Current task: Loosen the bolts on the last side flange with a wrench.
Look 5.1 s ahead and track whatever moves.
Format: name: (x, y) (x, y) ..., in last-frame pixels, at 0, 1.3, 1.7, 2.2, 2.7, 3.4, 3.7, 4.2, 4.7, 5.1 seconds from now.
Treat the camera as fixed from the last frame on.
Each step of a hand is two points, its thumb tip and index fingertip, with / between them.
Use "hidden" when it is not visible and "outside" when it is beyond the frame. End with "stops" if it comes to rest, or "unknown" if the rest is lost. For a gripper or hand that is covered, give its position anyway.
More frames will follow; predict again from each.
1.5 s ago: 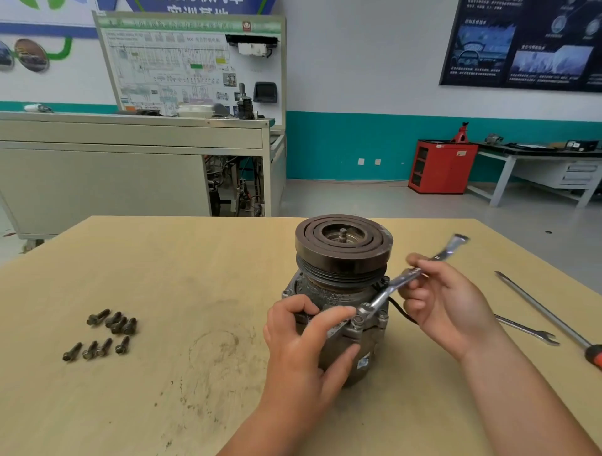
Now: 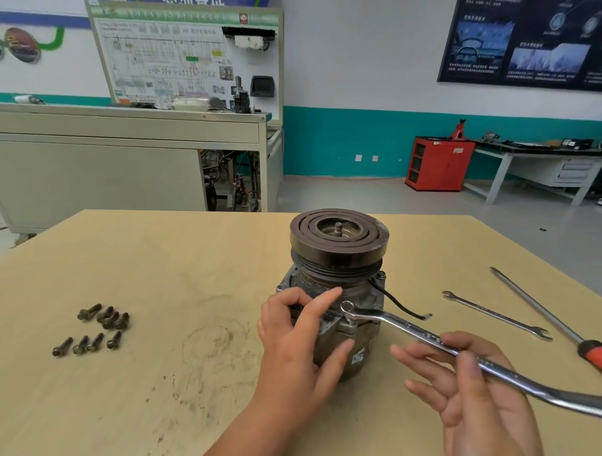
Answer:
long offset ring wrench: (461, 355) (465, 373) (441, 292) (481, 347) (457, 377) (476, 283) (485, 365) (468, 364) (480, 319) (459, 357)
left hand: (351, 337)/(340, 286) (352, 338)/(342, 291) (351, 336)/(352, 308) (350, 335)/(337, 287) (351, 337)/(349, 297) (351, 338)/(344, 288) (352, 338)/(341, 290) (353, 337)/(348, 297) (354, 341)/(339, 289) (352, 338)/(343, 290)
right hand: (475, 346)/(451, 348) (477, 366)/(454, 372) (448, 281)/(426, 296) (482, 348)/(464, 337) (419, 373)/(421, 362) (483, 271)/(472, 269) (484, 337)/(479, 361) (446, 337)/(438, 343) (481, 302)/(458, 306) (424, 342)/(421, 345)

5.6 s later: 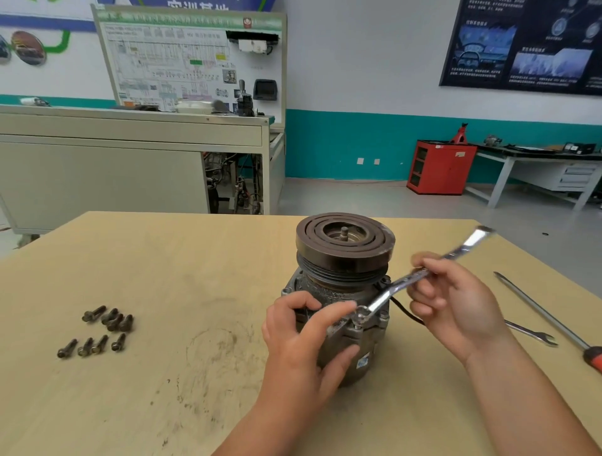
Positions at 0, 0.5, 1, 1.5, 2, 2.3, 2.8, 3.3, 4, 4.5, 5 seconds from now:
long offset ring wrench: (425, 271) (472, 358) (461, 374) (406, 270) (488, 352) (474, 345) (487, 323) (469, 379) (509, 337) (462, 352) (501, 373)
left hand: (357, 342)/(354, 298) (357, 342)/(351, 294) (357, 340)/(353, 298) (358, 343)/(362, 314) (357, 342)/(345, 290) (357, 341)/(356, 301) (356, 343)/(340, 288) (356, 343)/(354, 304) (478, 433)/(489, 415) (515, 413)/(473, 336) (444, 423)/(355, 292)
right hand: (421, 263)/(415, 264) (459, 350)/(442, 342) (451, 346)/(427, 336) (406, 261)/(397, 270) (484, 342)/(457, 332) (463, 312)/(432, 326) (482, 313)/(466, 311) (445, 366)/(418, 349) (482, 328)/(459, 307) (440, 316)/(415, 295) (345, 318)/(347, 313)

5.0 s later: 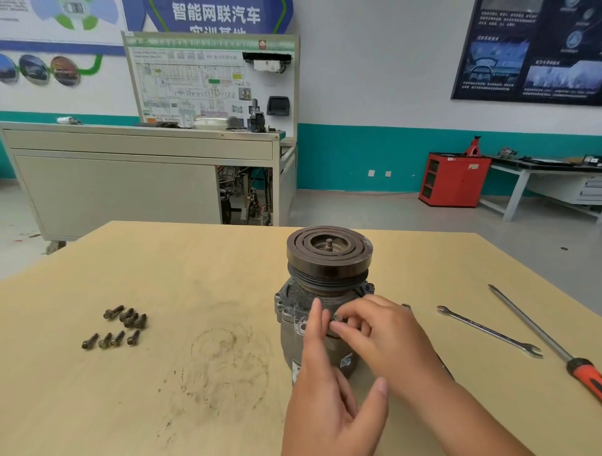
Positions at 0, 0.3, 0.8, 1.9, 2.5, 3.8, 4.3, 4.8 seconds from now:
long offset ring wrench: (442, 365) (442, 365) (434, 354) hidden (395, 290) (432, 293) (414, 355) (390, 294)
left hand: (392, 405)/(329, 295) (403, 400)/(349, 293) outside (325, 328)/(326, 302) (325, 325)/(333, 308) (323, 324)/(338, 297) (323, 327)/(329, 296) (324, 325)/(333, 303)
right hand: (327, 320)/(330, 316) (330, 318)/(327, 309) (424, 343)/(420, 317) unknown

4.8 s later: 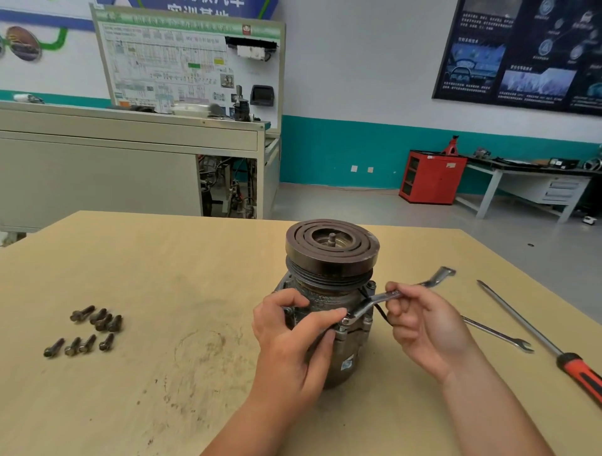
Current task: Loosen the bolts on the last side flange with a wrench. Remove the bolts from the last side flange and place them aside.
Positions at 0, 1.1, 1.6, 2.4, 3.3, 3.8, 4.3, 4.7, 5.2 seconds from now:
long offset ring wrench: (401, 292) (413, 287) (444, 385) (429, 295) (409, 346) stops
short dark flange bolt: (347, 320) (347, 320) (347, 320) (347, 320) (347, 320) (342, 313) (195, 358) (39, 387) (47, 379)
left hand: (329, 327)/(340, 303) (328, 325)/(347, 296) (331, 329)/(330, 293) (330, 328)/(343, 312) (437, 454)/(464, 421) (383, 391)/(341, 291) (228, 390)/(200, 308) (31, 393)/(3, 369) (133, 416)/(122, 373)
right hand: (406, 298)/(398, 303) (412, 282)/(397, 282) (429, 362)/(398, 350) (418, 288)/(397, 308) (429, 328)/(400, 300) (335, 317)/(334, 310) (178, 387)/(156, 383) (39, 376)/(35, 370) (181, 396)/(159, 352)

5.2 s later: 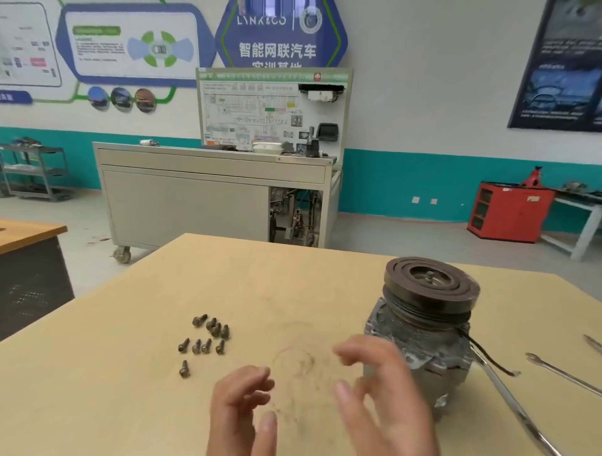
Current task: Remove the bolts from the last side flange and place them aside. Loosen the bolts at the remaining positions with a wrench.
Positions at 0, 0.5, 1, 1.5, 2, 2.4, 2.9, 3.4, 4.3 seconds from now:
long offset ring wrench: (508, 397) (511, 403) (567, 419) (590, 441) (550, 427) outside (592, 367) (597, 425) (596, 345)
left hand: (285, 405)/(289, 368) outside/(530, 426) outside/(561, 447) unknown
right hand: (334, 393)/(324, 354) (470, 383)/(488, 363) (535, 382)/(537, 359) (534, 439)/(531, 406) (492, 409)/(485, 368) (534, 385)/(506, 353) (547, 365)/(498, 354) (556, 421)/(530, 365) (591, 319)/(577, 341)

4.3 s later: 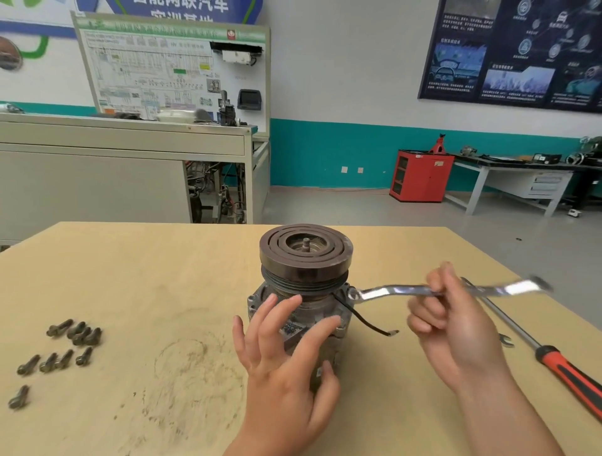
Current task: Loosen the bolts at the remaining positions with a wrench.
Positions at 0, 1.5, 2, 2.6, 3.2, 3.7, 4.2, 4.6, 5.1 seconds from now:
long offset ring wrench: (444, 291) (451, 370) (448, 351) (466, 347) (402, 289) (457, 374) (397, 289) (468, 355) (459, 350)
left hand: (325, 360)/(336, 318) (331, 367)/(331, 313) (330, 368)/(335, 312) (331, 368)/(326, 306) (330, 371)/(337, 319) (333, 369)/(324, 305) (328, 370)/(340, 319) (332, 368)/(326, 303) (332, 369)/(339, 316)
right hand: (446, 266)/(433, 290) (419, 350)/(403, 340) (403, 315)/(389, 322) (435, 338)/(420, 330) (399, 288)/(385, 289) (427, 353)/(405, 332) (390, 289)/(379, 292) (450, 346)/(413, 334) (420, 315)/(388, 332)

